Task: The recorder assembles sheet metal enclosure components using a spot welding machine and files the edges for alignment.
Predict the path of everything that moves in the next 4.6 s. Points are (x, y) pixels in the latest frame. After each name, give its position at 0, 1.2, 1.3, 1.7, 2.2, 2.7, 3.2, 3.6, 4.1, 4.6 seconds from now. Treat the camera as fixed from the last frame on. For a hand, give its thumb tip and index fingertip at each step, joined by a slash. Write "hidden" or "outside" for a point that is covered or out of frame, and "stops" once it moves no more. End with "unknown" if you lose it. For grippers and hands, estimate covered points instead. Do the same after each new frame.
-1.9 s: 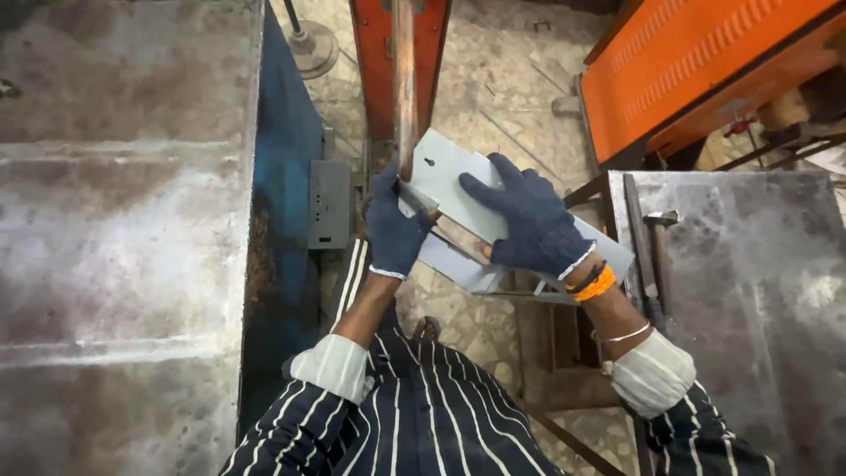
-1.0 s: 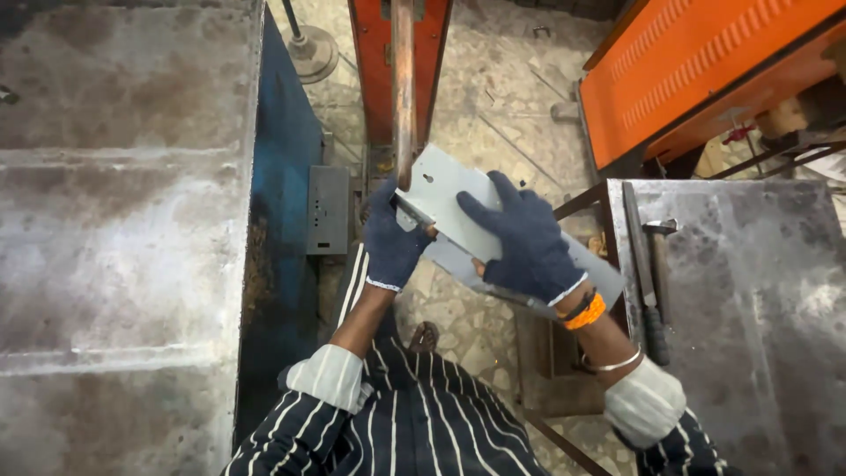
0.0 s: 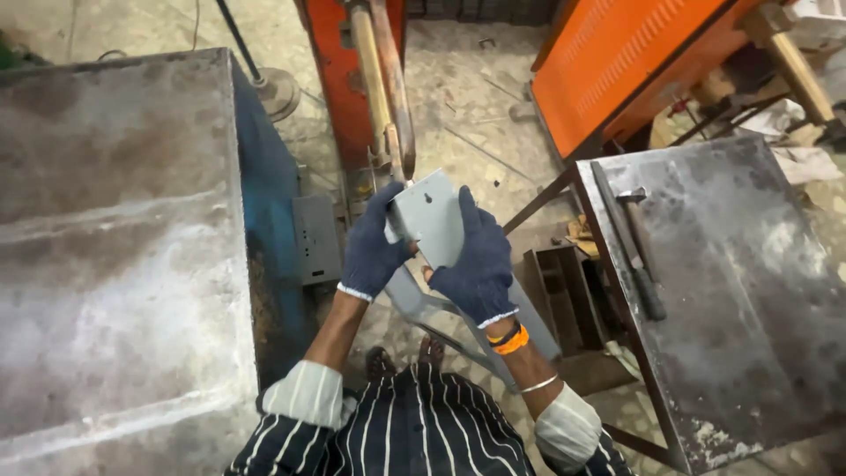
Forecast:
grey sheet metal enclosure frame: (447, 258) (463, 298) (473, 300) (413, 288) (440, 298) (464, 339) (401, 350) (390, 358) (368, 298) (373, 266)
small flat metal strip: hidden (354, 226) (362, 225) (521, 258) (534, 261) (434, 267) (342, 272) (368, 280) (344, 217) (352, 187)
left hand: (419, 245)/(396, 188) (343, 240)/(349, 247) (352, 243)/(355, 250) (501, 284)/(495, 270) (502, 296)/(512, 273) (391, 335)/(387, 309) (333, 292)/(339, 306) (351, 295)/(359, 309) (327, 230)/(343, 247) (334, 207)/(350, 223)
right hand: (428, 267)/(472, 186) (545, 350)/(607, 235) (564, 349)/(621, 243) (500, 332)/(509, 288) (518, 322)/(528, 304) (481, 330)/(491, 315) (465, 340)/(465, 324) (461, 308)/(449, 282) (390, 286)/(423, 191) (398, 254)/(424, 177)

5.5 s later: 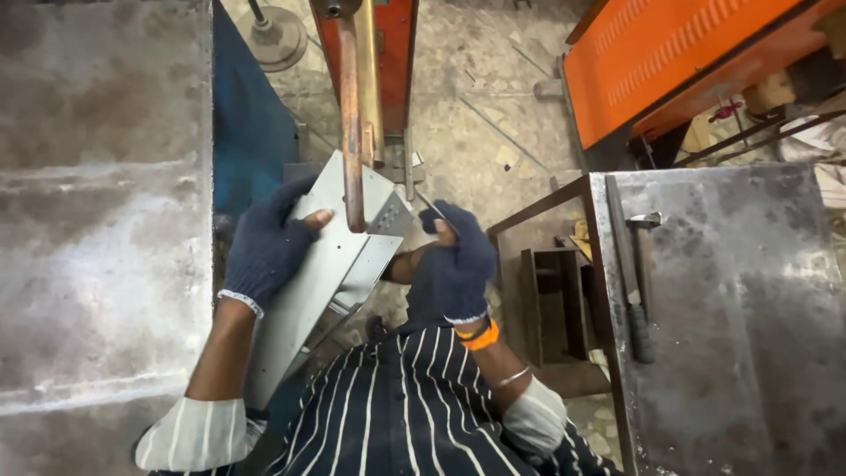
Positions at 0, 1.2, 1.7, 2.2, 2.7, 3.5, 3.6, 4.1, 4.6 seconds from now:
grey sheet metal enclosure frame: (324, 271) (324, 273) (314, 277) (312, 283) (317, 287) (316, 288) (315, 289) (316, 294) (316, 281)
small flat metal strip: (434, 210) (398, 177) (394, 215) (389, 220) (394, 210) hidden hidden hidden hidden
left hand: (327, 217)/(310, 178) (324, 208)/(315, 183) (320, 211)/(316, 187) (320, 219)/(314, 189) (322, 226)/(313, 197) (324, 225)/(316, 196) (324, 226)/(316, 197) (324, 232)/(320, 205) (326, 210)/(318, 192)
right hand: (442, 223)/(441, 211) (385, 238)/(383, 169) (354, 225)/(383, 172) (354, 235)/(379, 180) (369, 241)/(384, 182) (391, 219)/(385, 196) (376, 246)/(387, 194) (373, 242)/(395, 198) (376, 237)/(396, 186)

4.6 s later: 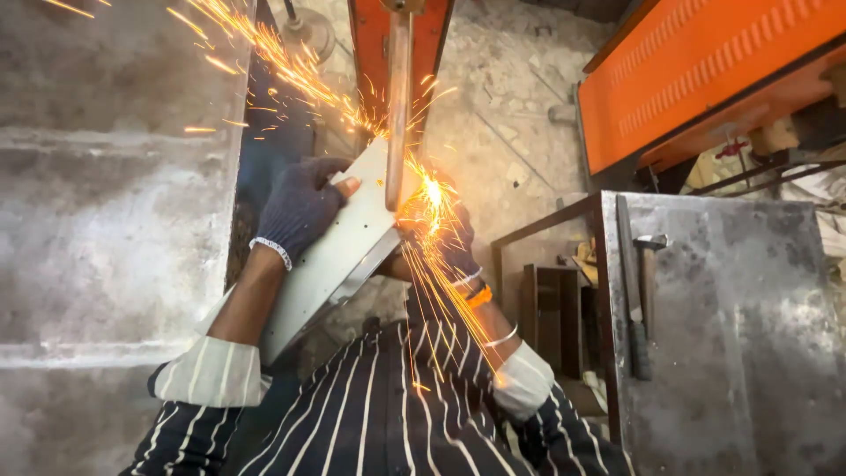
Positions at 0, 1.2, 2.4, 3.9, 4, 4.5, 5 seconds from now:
grey sheet metal enclosure frame: (337, 251) (311, 254) (455, 426) outside outside outside outside
left hand: (356, 184)/(349, 168) (343, 170)/(324, 191) (480, 342)/(482, 311) (660, 289)/(654, 299) (657, 288)/(651, 296) (674, 270)/(665, 279) (701, 280)/(682, 301)
right hand: (399, 218)/(425, 171) (414, 262)/(423, 197) (510, 337)/(510, 327) outside outside outside outside

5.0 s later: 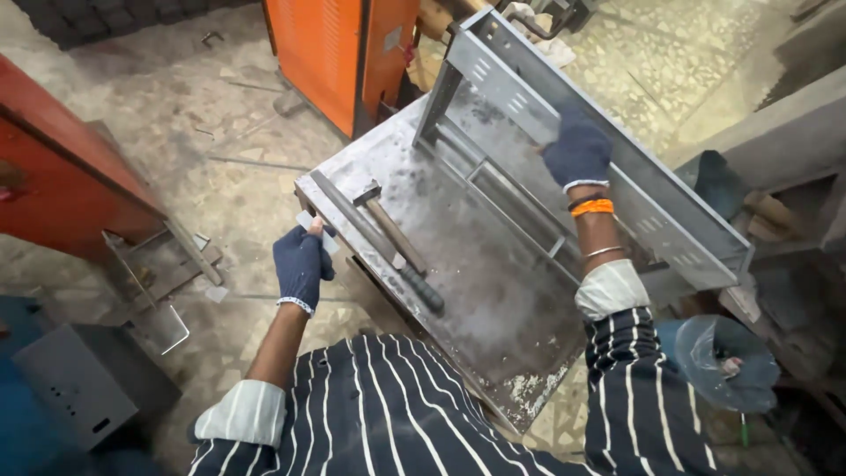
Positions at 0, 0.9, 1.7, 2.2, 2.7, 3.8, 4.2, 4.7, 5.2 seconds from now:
grey sheet metal enclosure frame: (575, 172) outside stops
flat metal file with dark handle: (377, 242) (377, 242) (353, 215) (23, 355) outside outside outside outside outside
left hand: (315, 217)/(324, 243) (320, 239)/(327, 236) (200, 314)/(201, 297) outside outside outside outside outside outside
right hand: (534, 142)/(562, 106) (470, 161)/(489, 152) (367, 273)/(374, 255) (143, 339)/(113, 308) outside outside (3, 354)/outside outside outside

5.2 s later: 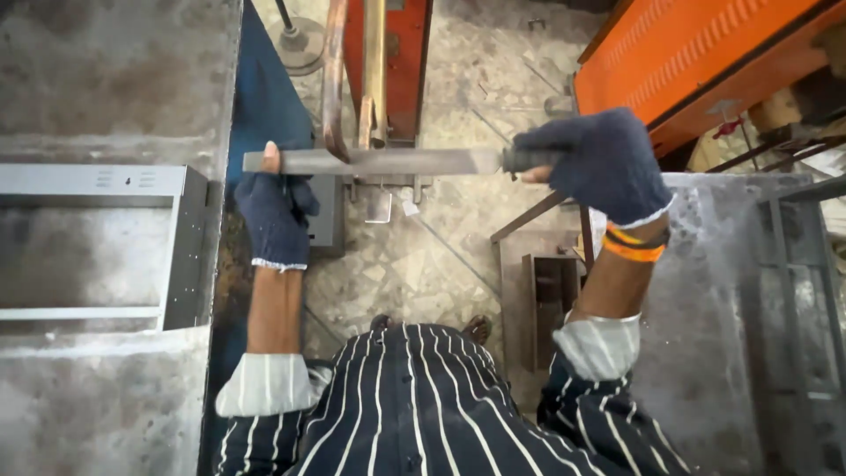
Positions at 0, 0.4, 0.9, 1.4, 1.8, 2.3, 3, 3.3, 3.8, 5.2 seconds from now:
grey sheet metal enclosure frame: (95, 245) (95, 245) (95, 245) (95, 245) (95, 245) (95, 245) (126, 226) (264, 263) outside (87, 287)
flat metal file with dark handle: (397, 161) (345, 203) (558, 265) (619, 251) (618, 245) (620, 275) stops
left hand: (267, 145)/(286, 168) (215, 183)/(237, 191) (494, 250)/(501, 250) (454, 243)/(458, 244) (341, 246)/(342, 243) (185, 234)/(174, 241) (285, 248)/(276, 243) (433, 262)/(426, 254) (480, 302)/(475, 281) (342, 239)/(349, 197)
right hand: (519, 175)/(521, 139) (448, 228)/(443, 194) (562, 324)/(572, 323) (617, 293)/(622, 293) (615, 290)/(630, 288) (499, 290)/(501, 272) (446, 287)/(444, 273) (443, 255)/(441, 241) (506, 246)/(486, 226) (403, 252)/(416, 165)

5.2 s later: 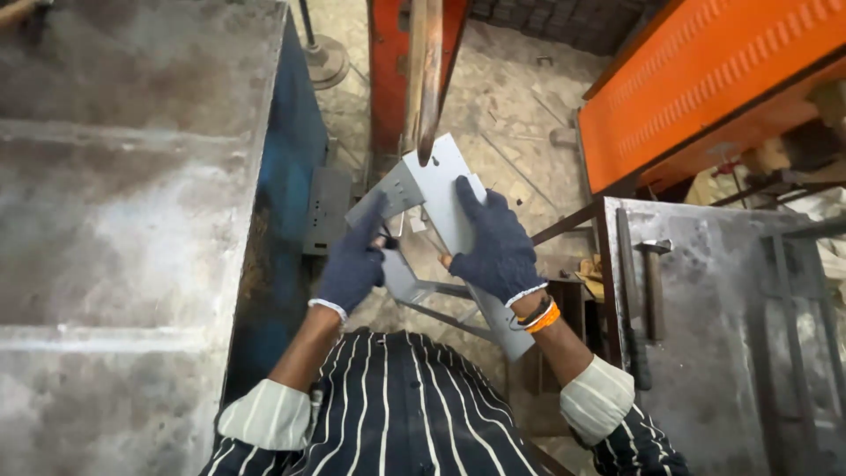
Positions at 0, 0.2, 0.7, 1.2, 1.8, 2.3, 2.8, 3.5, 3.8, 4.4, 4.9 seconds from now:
grey sheet metal enclosure frame: (449, 245) (454, 248) (456, 241) (478, 254) (460, 252) (456, 250) (463, 258) stops
left hand: (381, 245)/(391, 204) (378, 204)/(378, 178) (406, 179)/(412, 159) (445, 193)/(432, 163) (420, 188)/(423, 157) (410, 176)/(413, 160) (407, 177)/(409, 160) (409, 186)/(411, 168) (448, 227)/(412, 166) (442, 206)/(410, 170) (439, 209)/(408, 171)
right hand: (445, 260)/(464, 176) (446, 258)/(473, 179) (444, 254)/(475, 181) (453, 250)/(490, 185) (443, 252)/(472, 185) (438, 248)/(465, 183) (437, 252)/(467, 187) (444, 257)/(477, 188) stops

